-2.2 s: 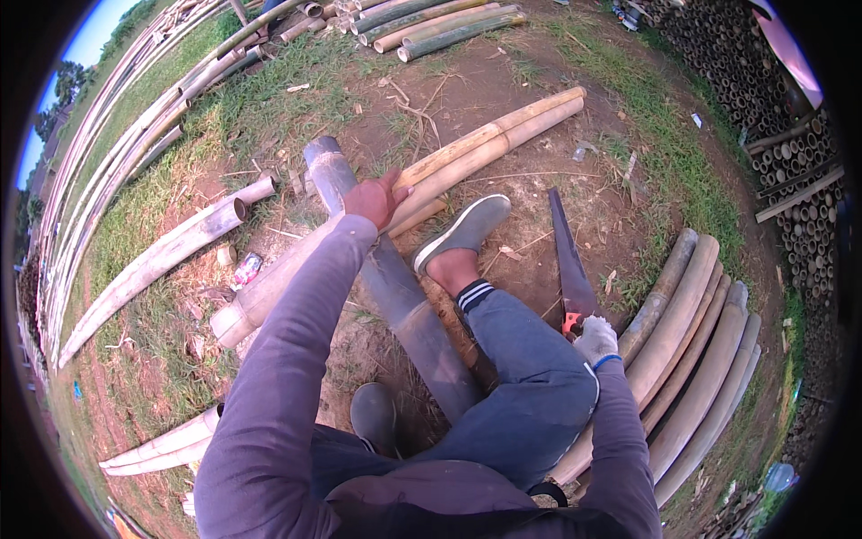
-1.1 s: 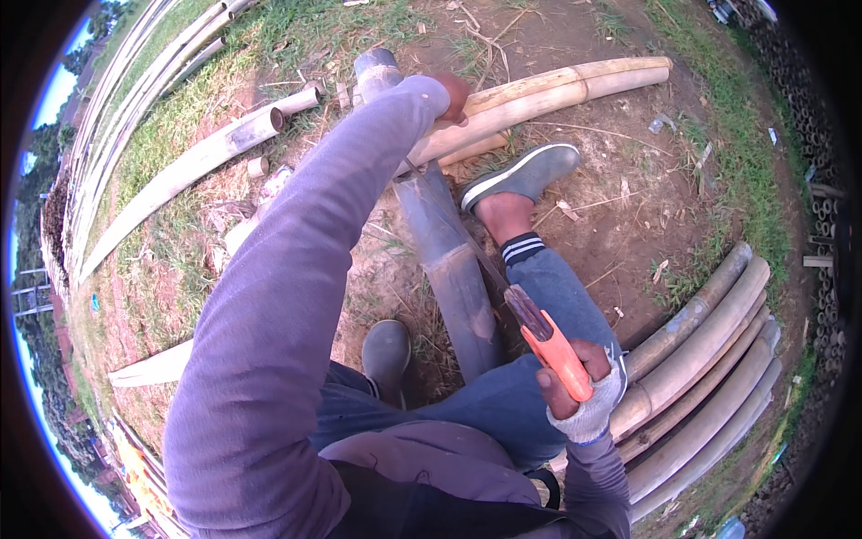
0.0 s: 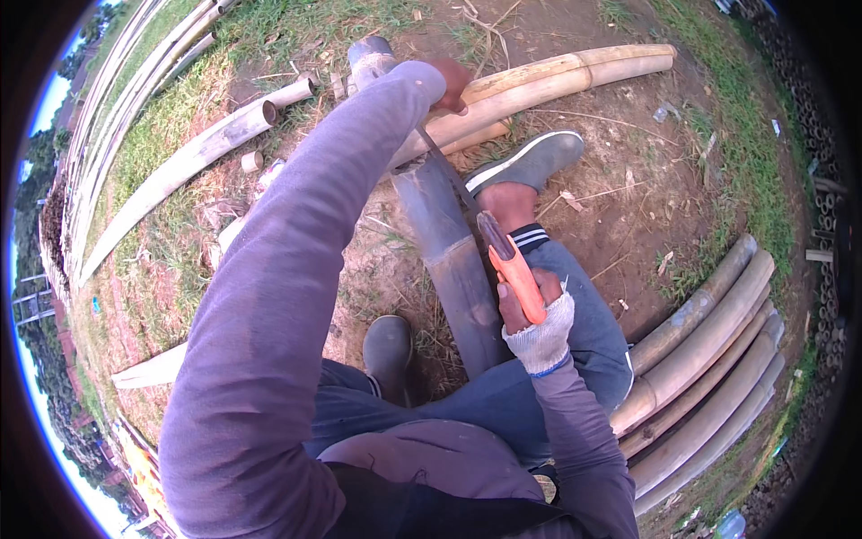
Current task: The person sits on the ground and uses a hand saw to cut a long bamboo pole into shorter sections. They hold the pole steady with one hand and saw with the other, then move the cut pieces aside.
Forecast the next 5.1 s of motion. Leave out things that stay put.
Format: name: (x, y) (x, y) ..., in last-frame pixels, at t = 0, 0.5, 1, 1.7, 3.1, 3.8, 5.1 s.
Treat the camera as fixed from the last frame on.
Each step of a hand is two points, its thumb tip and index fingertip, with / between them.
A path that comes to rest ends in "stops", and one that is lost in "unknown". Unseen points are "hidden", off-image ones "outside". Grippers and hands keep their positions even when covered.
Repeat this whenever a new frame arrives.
hand saw with orange handle: (482, 222) (467, 196) (461, 181) (444, 166) (414, 178) (635, 215) (662, 221)
thick pale bamboo pole: (442, 132) (444, 132) (450, 130) (466, 113) (397, 140) (379, 148) (414, 130)
thin split bamboo slat: (512, 78) (511, 79) (519, 78) (615, 148) (622, 262) (622, 262) (687, 221)
left hand: (464, 112)/(455, 92) (465, 112)/(457, 92) (469, 113)/(464, 88) (573, 160)/(574, 133) (299, 230)/(283, 179) (318, 255)/(323, 223) (570, 232)/(575, 226)
right hand: (496, 287)/(521, 276) (481, 258)/(503, 254) (478, 260)/(505, 259) (457, 259)/(484, 252) (442, 264)/(456, 256) (617, 277)/(619, 276) (599, 314)/(614, 307)

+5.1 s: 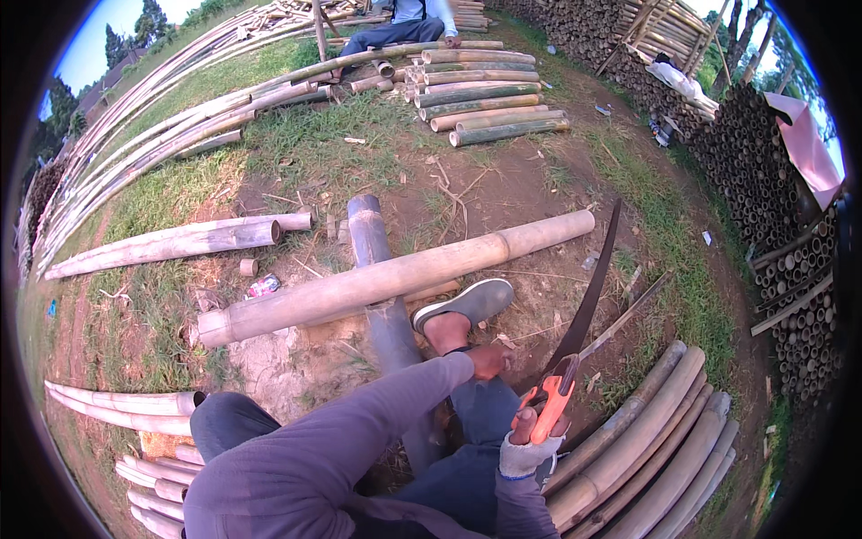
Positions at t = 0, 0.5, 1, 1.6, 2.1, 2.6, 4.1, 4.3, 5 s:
hand saw with orange handle: (571, 340) (506, 349) (441, 343) (442, 348) (434, 343) (431, 339) (446, 348) (445, 348) (386, 334)
thick pale bamboo pole: (397, 276) (382, 282) (367, 285) (371, 285) (368, 287) (368, 287) (354, 290) (364, 288) (336, 293)
left hand: (507, 366)/(512, 361) (319, 312)/(332, 294) (276, 340)/(263, 291) (264, 339)/(254, 315) (229, 211)/(202, 168) (300, 357)/(305, 320) (227, 302)/(227, 309) (234, 300)/(233, 305) (212, 303)/(202, 304)
right hand: (524, 411)/(538, 408) (483, 408)/(500, 401) (443, 418)/(455, 402) (442, 431)/(452, 423) (441, 433)/(449, 423) (438, 431)/(447, 420) (450, 418)/(458, 411) (448, 421)/(457, 414) (409, 407)/(414, 404)

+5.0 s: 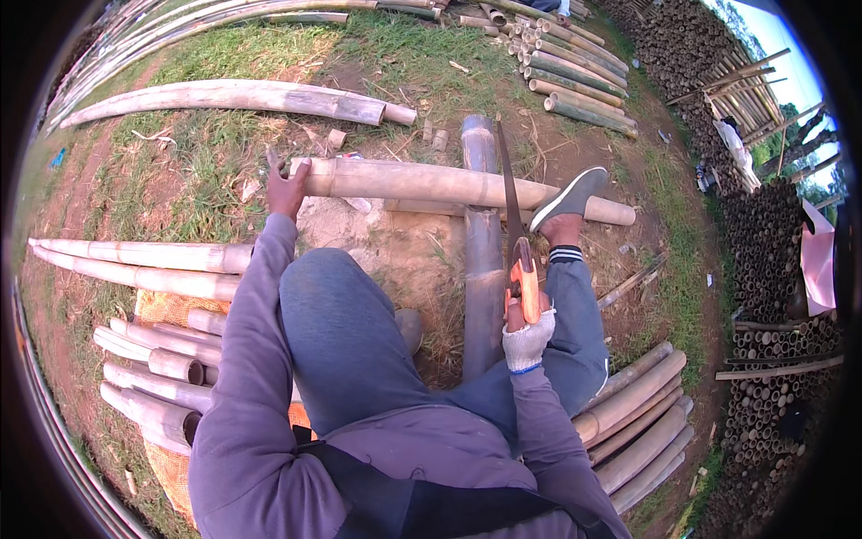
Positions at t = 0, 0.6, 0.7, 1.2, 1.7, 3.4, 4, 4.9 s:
hand saw with orange handle: (516, 232) (498, 225) (495, 224) (493, 222) (493, 200) (491, 186) (490, 188) (502, 268)
left hand: (308, 159)/(282, 160) (382, 214)/(390, 167) (382, 213)/(392, 167) (384, 212)/(393, 166) (388, 212)/(397, 168) (355, 213)/(362, 169) stops
right hand: (515, 299)/(520, 297) (516, 279)/(523, 261) (515, 279)/(518, 263) (512, 274)/(516, 259) (511, 249)/(515, 238) (507, 245)/(511, 250) (504, 241)/(509, 246) (517, 325)/(519, 331)

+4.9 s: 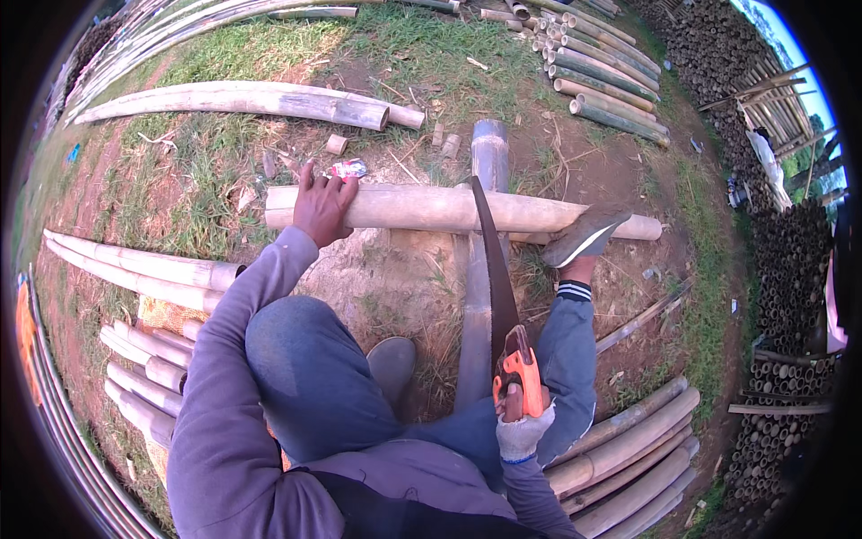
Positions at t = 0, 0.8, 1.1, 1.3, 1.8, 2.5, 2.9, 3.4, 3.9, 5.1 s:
hand saw with orange handle: (504, 307) (497, 215) (499, 295) (491, 204) (492, 216) (491, 217) (492, 219) (501, 298) (510, 288) (500, 246)
thick pale bamboo pole: (458, 209) (468, 210) (457, 211) (461, 210) (465, 212) (453, 210) (464, 211) (468, 213) (485, 214) (476, 212)
right hand: (512, 375)/(515, 380) (505, 279)/(512, 286) (510, 364)/(512, 367) (504, 264)/(512, 270) (509, 276)/(515, 279) (510, 266)/(516, 263) (509, 262)/(512, 265) (518, 368)/(518, 371) (509, 350)/(507, 355) (512, 301)/(508, 307)

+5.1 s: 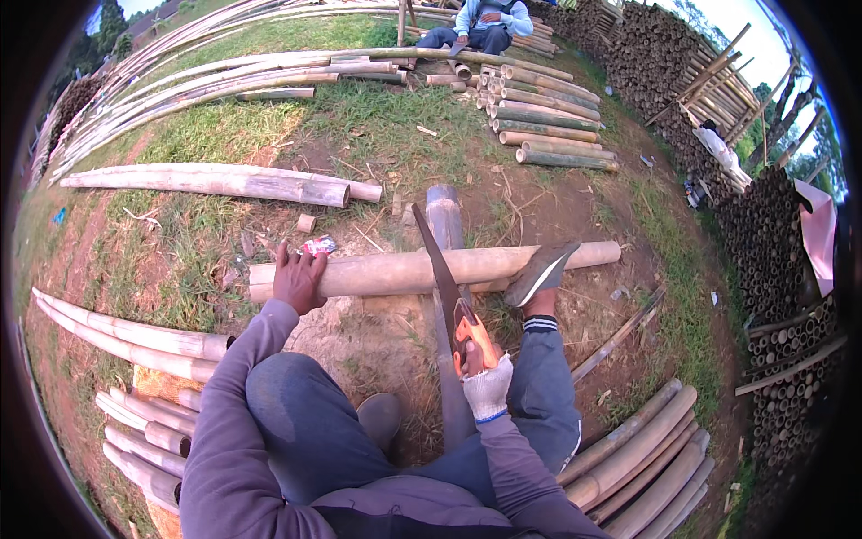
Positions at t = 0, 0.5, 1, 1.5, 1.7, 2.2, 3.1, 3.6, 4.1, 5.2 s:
hand saw with orange handle: (450, 296) (450, 320) (460, 345) (453, 352) (439, 284) (452, 317) (445, 327) (444, 305) (437, 279) (430, 277)
thick pale bamboo pole: (428, 271) (411, 273) (412, 273) (412, 272) (421, 272) (423, 272) (407, 271) (413, 272) stops
right hand: (469, 342)/(468, 349) (477, 373)/(476, 378) (485, 407)/(486, 413) (478, 410)/(481, 415) (462, 337)/(463, 343) (475, 375)/(477, 382) (482, 387)/(482, 396) (469, 363)/(471, 373) (463, 329)/(464, 334) (461, 327)/(465, 335)

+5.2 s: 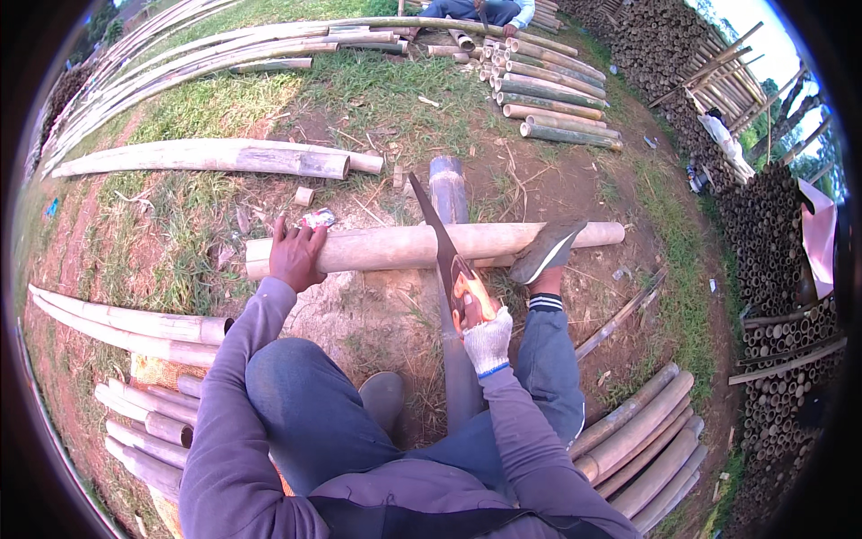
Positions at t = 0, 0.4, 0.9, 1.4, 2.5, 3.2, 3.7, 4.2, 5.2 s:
hand saw with orange handle: (447, 253) (454, 254) (461, 253) (460, 237) (452, 248) (458, 303) (456, 275) (452, 261) (450, 247)
right hand: (477, 308)/(480, 316) (474, 299)/(478, 309) (485, 291)/(487, 299) (478, 271)/(488, 281) (471, 295)/(475, 300) (478, 360)/(481, 361) (475, 333)/(476, 337) (471, 308)/(474, 316) (461, 292)/(464, 299)

